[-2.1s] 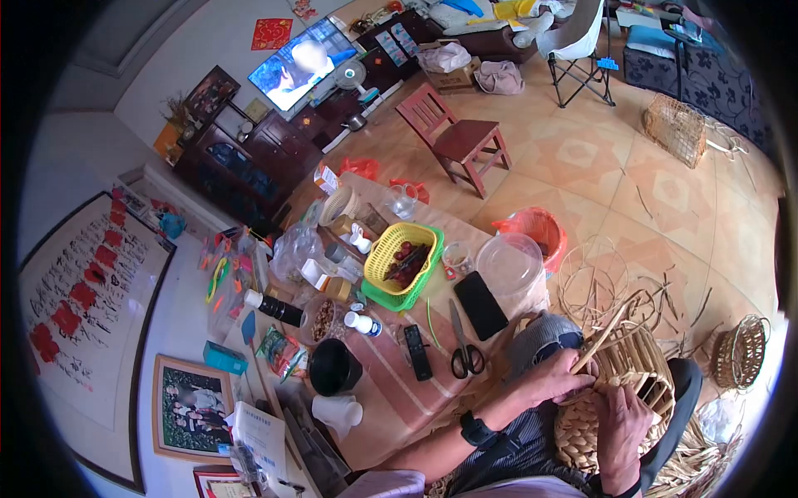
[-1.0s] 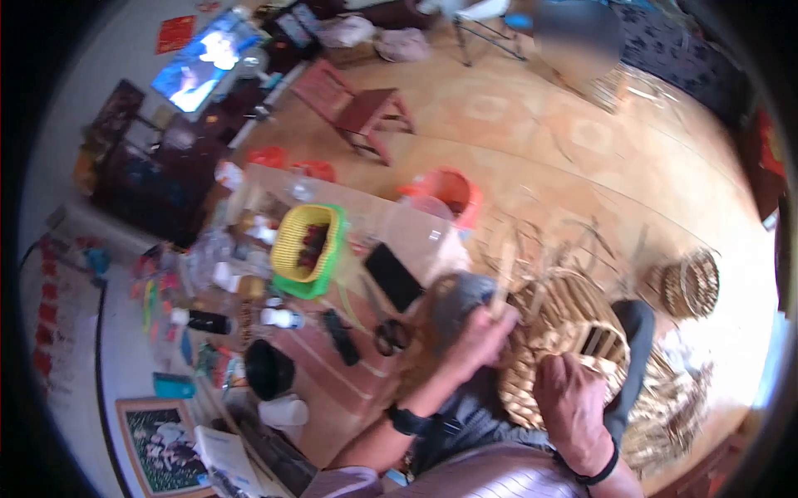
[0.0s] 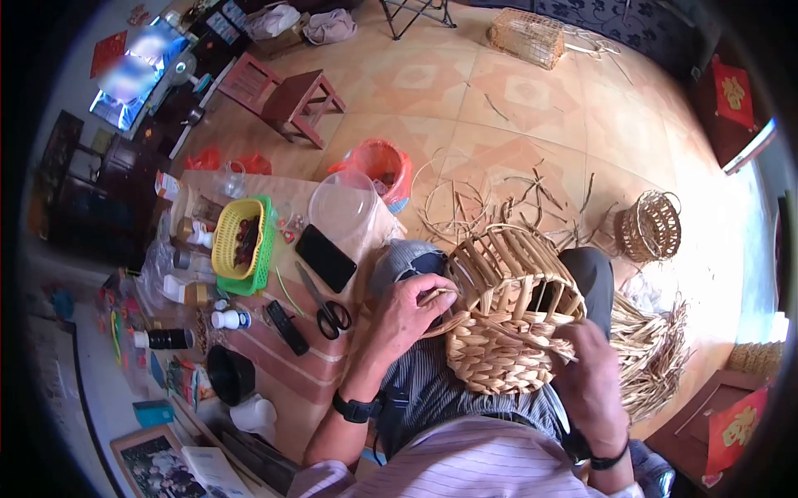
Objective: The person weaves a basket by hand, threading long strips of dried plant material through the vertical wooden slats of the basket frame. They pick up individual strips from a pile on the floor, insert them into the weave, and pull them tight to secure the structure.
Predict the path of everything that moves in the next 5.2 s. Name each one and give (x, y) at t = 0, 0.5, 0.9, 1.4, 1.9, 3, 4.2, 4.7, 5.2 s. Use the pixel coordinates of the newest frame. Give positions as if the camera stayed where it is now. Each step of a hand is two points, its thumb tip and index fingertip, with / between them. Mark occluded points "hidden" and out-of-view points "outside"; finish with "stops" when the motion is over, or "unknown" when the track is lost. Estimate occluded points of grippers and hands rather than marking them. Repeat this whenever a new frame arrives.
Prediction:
partly woven basket with upright slats: (512, 311) (516, 307) (515, 309) (516, 307) (515, 302) (520, 306) (496, 312) (507, 304) (504, 305)
long dried plant strip: (505, 332) (509, 331) (533, 338) (522, 331) (511, 341) (486, 347) (475, 303) (469, 313) (475, 331)
left hand: (455, 295)/(451, 291) (460, 299)/(458, 300) (459, 301)/(457, 302) (452, 306)/(450, 301) (452, 291)/(451, 285) (466, 330)/(458, 294) (464, 323)/(471, 296) (469, 326)/(465, 301) (470, 326)/(459, 298)
right hand: (549, 357)/(562, 342) (563, 361)/(569, 362) (606, 370)/(611, 364) (512, 335)/(522, 332) (515, 348)/(531, 354) (504, 386)/(500, 368) (489, 328)/(482, 312) (479, 328)/(481, 316) (475, 325)/(482, 318)

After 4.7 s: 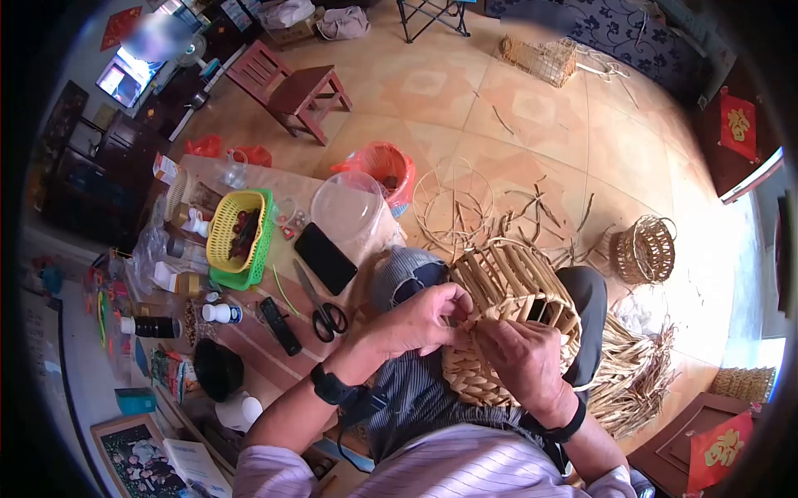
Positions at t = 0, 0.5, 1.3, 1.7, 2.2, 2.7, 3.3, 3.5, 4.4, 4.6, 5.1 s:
partly woven basket with upright slats: (511, 320) (508, 320) (500, 319) (501, 323) (505, 331) (515, 334) (525, 330) (519, 330) (506, 339) stops
long dried plant strip: (474, 326) (478, 344) (479, 334) (479, 332) (479, 352) (510, 361) (511, 350) (517, 332) (514, 319) (540, 339) (547, 341)
left hand: (473, 340)/(470, 314) (473, 340)/(463, 310) (479, 344)/(471, 317) (480, 335)/(472, 320) (471, 332)/(462, 319) (460, 325)/(468, 308) (460, 330)/(490, 325) (465, 333)/(494, 325) (487, 344)/(490, 324) (474, 336)/(492, 313) (487, 346)/(492, 310)
right hand: (483, 342)/(486, 331) (479, 338)/(486, 332) (488, 354)/(491, 340) (483, 352)/(497, 349) (499, 376)/(501, 370) (530, 360)/(538, 351) (503, 371)/(520, 367) (528, 330)/(543, 333) (510, 337)/(522, 331) (502, 338)/(507, 331) (519, 343)/(517, 334)

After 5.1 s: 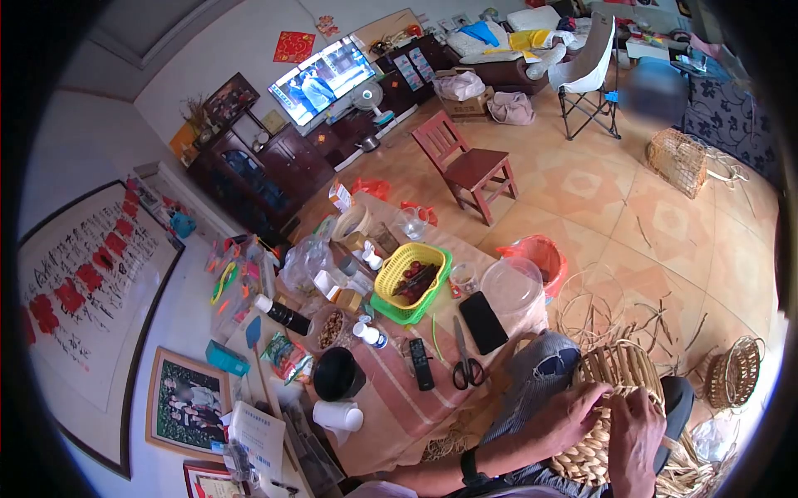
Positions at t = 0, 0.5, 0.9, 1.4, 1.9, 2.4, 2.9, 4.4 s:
long dried plant strip: (636, 417) (651, 421) (632, 409) (621, 401) (608, 447) (587, 447) (588, 446) (583, 434)
left hand: (592, 415)/(606, 386) (590, 402)/(600, 381) (591, 413)/(605, 387) (597, 413)/(602, 391) (600, 418)/(611, 387) (603, 414)/(604, 406) (600, 411)/(604, 398) (606, 404)/(603, 396)
right hand: (617, 414)/(617, 406) (606, 407)/(611, 404) (616, 420)/(617, 409) (620, 416)/(630, 414) (623, 411)/(629, 405) (616, 411)/(621, 404) (618, 416)/(623, 414) (628, 416)/(636, 412)

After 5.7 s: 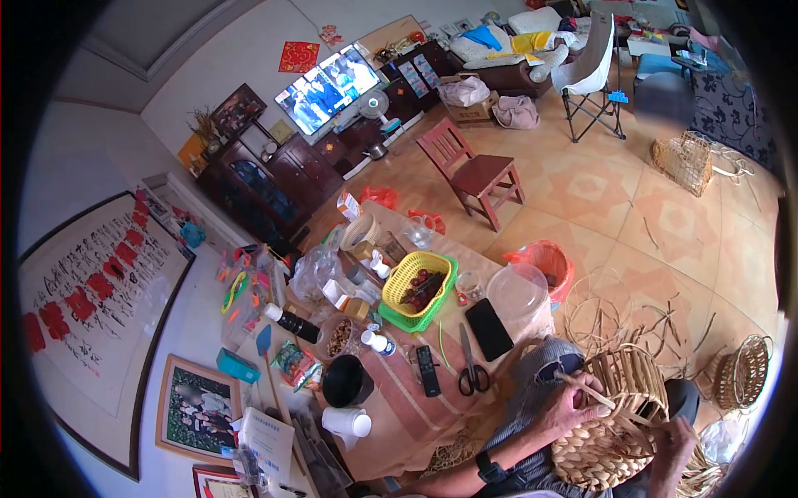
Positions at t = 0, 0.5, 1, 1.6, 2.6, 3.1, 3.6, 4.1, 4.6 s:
long dried plant strip: (601, 398) (650, 429) (649, 430) (643, 424) (644, 424) (649, 432) (682, 407) (693, 380) (646, 449)
left hand: (606, 411)/(597, 396) (607, 409)/(598, 391) (603, 408)/(595, 389) (602, 406)/(594, 388) (600, 407)/(594, 388) (585, 397)/(597, 386) (603, 431)/(629, 407) (611, 426)/(625, 410) (621, 428)/(633, 404)
right hand: (655, 433)/(663, 435) (698, 434)/(688, 432) (683, 426)/(679, 430) (676, 422)/(672, 432) (676, 423)/(672, 431) (679, 432)/(676, 434) (690, 395)/(683, 399) (644, 405)/(651, 397) (631, 421)/(636, 419)

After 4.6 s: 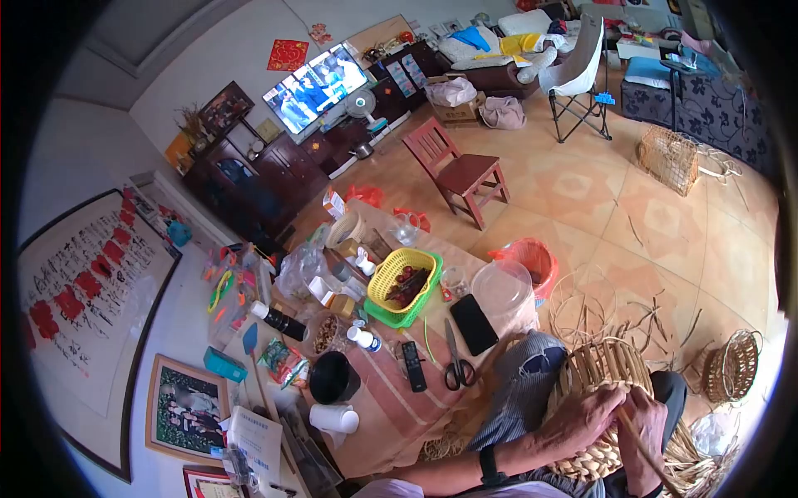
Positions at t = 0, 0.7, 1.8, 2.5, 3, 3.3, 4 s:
long dried plant strip: (636, 438) (612, 452) (639, 420) (648, 411) (654, 432) (653, 432) (664, 444)
left hand: (609, 419)/(619, 394) (610, 417)/(617, 397) (559, 355)/(562, 353) (535, 361)/(541, 361) (542, 363)/(544, 361) (550, 362)/(550, 361) (556, 363)/(553, 359)
right hand: (619, 411)/(624, 410) (622, 409)/(633, 388) (666, 434)/(672, 424) (674, 427)/(678, 426) (700, 442)/(696, 442) (678, 440)/(666, 439) (664, 433)/(653, 434)

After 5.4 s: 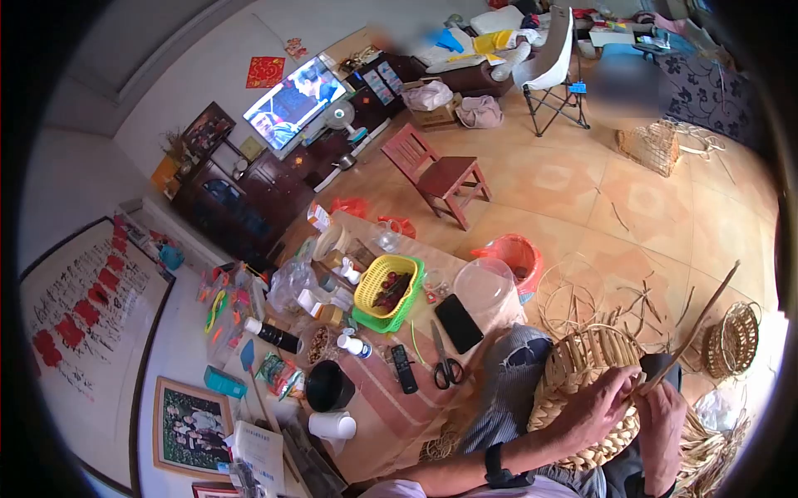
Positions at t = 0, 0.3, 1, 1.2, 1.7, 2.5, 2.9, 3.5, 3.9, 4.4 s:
long dried plant strip: (673, 357) (652, 381) (635, 389) (634, 390) (637, 397) (638, 421) (651, 422) (639, 422) (654, 450) (665, 473)
left hand: (625, 401)/(634, 374) (629, 411)/(633, 390) (622, 416)/(637, 385) (628, 414)/(639, 384) (632, 407)/(640, 387) (594, 382)/(589, 364) (576, 373)/(568, 367) (572, 398)/(559, 383) (577, 390)/(563, 370) (619, 455)/(641, 446)
right hand: (641, 397)/(646, 392) (628, 411)/(627, 402) (640, 416)/(642, 405) (638, 417)/(640, 408) (641, 416)/(642, 406) (647, 438)/(650, 431) (675, 444)/(684, 429) (636, 427)/(645, 428) (679, 433)/(671, 443) (693, 453)/(680, 460)

